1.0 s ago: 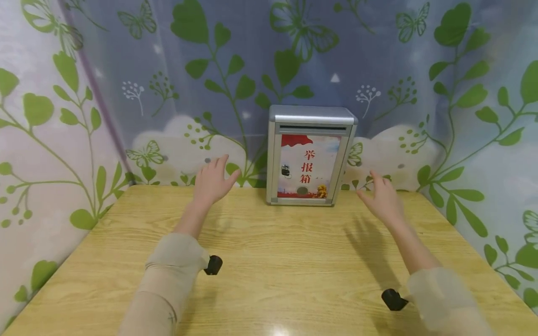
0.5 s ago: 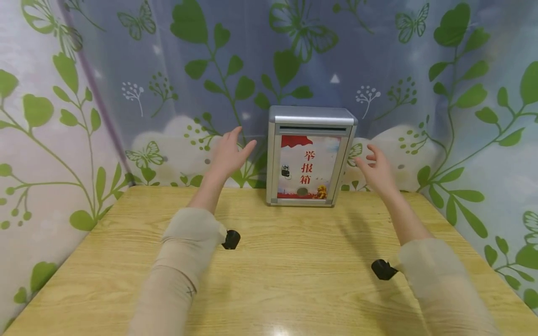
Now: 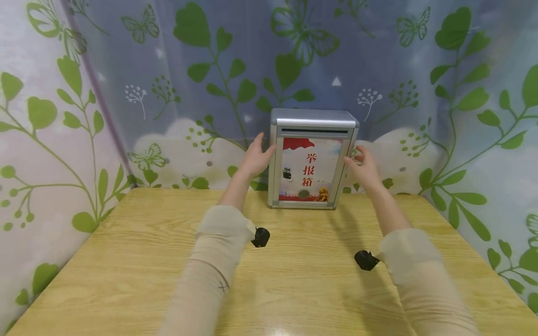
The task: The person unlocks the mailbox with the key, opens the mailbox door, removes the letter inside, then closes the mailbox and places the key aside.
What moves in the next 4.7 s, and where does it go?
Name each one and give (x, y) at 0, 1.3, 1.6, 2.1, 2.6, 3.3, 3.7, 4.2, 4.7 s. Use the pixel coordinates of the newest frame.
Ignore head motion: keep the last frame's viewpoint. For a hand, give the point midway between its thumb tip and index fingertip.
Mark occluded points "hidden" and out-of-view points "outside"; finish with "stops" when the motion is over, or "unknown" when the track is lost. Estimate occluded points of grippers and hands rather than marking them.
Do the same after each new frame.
silver mailbox with red and white door: (310, 160) (308, 164) (308, 166) (306, 169) (303, 173) (304, 178) (306, 181) (306, 184) (307, 186)
left hand: (269, 140) (272, 149) (271, 152) (266, 156) (264, 159) (263, 166) (262, 169) stops
right hand: (348, 152) (342, 157) (340, 160) (342, 163) (341, 167) (343, 171) (345, 173) (347, 176) (349, 175)

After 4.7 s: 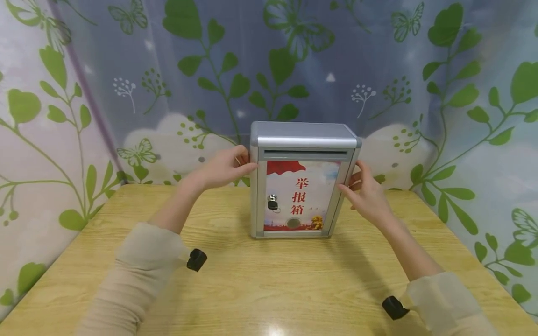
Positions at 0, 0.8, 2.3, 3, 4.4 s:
left hand: (254, 166) (281, 129) (285, 135) stops
right hand: (342, 172) (358, 165) (269, 205) (268, 205) (275, 208)

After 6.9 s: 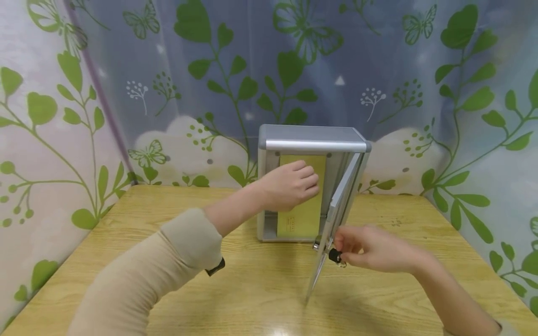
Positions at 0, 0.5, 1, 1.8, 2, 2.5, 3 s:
black-headed keys on a ring: (335, 256) (334, 257) (335, 257) (336, 258) (338, 259) (342, 259) (360, 264)
left hand: (309, 187) (300, 177) (303, 165) (292, 165) (288, 166) (285, 168) (294, 168)
right hand: (338, 251) (337, 252) (337, 252) (338, 253) (340, 253) (338, 254) (350, 254)

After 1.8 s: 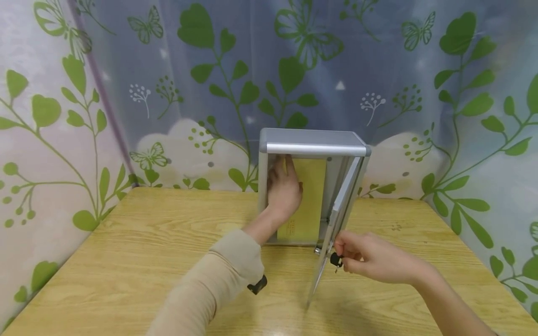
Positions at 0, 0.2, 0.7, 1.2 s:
black-headed keys on a ring: (336, 260) (338, 262) (342, 262) (359, 267)
right hand: (338, 256) (340, 256) (338, 257) (350, 257)

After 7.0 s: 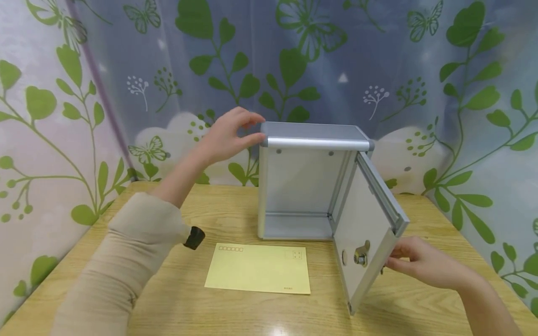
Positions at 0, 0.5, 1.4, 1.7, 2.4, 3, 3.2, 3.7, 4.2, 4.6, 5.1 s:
black-headed keys on a ring: hidden hidden (346, 258) (316, 246) (289, 219) (282, 205) stops
left hand: (265, 134) (291, 134) (296, 137) stops

